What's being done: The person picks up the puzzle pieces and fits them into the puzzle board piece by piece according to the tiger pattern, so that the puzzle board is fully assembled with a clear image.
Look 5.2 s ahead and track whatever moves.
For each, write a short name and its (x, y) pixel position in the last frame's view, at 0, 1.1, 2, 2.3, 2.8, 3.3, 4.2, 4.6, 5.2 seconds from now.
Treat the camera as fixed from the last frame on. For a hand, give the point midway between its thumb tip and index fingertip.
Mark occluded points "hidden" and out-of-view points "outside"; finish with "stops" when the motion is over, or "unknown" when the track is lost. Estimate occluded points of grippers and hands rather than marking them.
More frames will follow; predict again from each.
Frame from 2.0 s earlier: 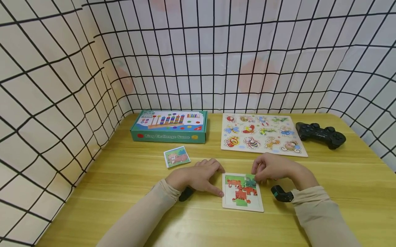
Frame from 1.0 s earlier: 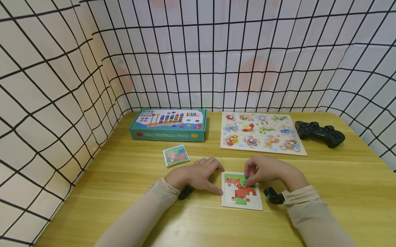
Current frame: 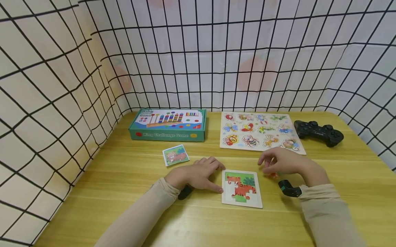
jigsaw piece with tiger's hindquarters: (272, 175) (273, 170) (275, 171) (272, 174) (263, 175) (257, 180) (245, 183) stops
right hand: (262, 169) (273, 174) (275, 172) (272, 172) (263, 171) (258, 175) (248, 178) stops

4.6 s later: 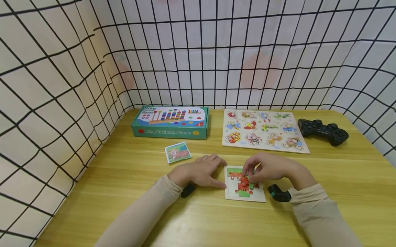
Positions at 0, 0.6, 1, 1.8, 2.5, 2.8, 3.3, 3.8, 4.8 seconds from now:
jigsaw piece with tiger's hindquarters: (246, 183) (247, 182) (254, 190) stops
right hand: (248, 178) (250, 179) (256, 184) (256, 186) (258, 187) (257, 185) (276, 165) (281, 163) (284, 162)

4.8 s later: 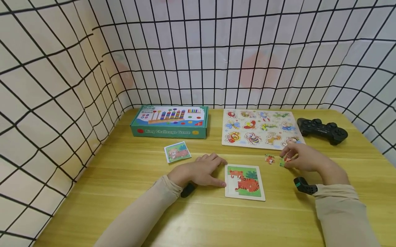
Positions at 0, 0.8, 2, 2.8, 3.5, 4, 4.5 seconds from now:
green corner jigsaw piece with tiger's paw: (283, 162) (270, 162) (233, 189) stops
right hand: (283, 161) (271, 160) (236, 185) (237, 188) (264, 159) stops

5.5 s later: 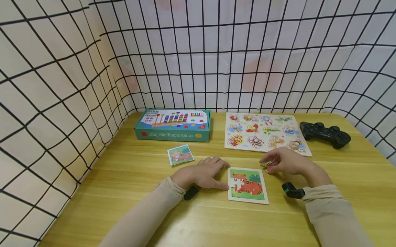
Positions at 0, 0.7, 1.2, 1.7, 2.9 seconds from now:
jigsaw piece with tiger's face: (267, 165) (257, 167) (249, 175) (239, 181) (236, 181)
right hand: (265, 167) (258, 167) (249, 171) (240, 177) (241, 184)

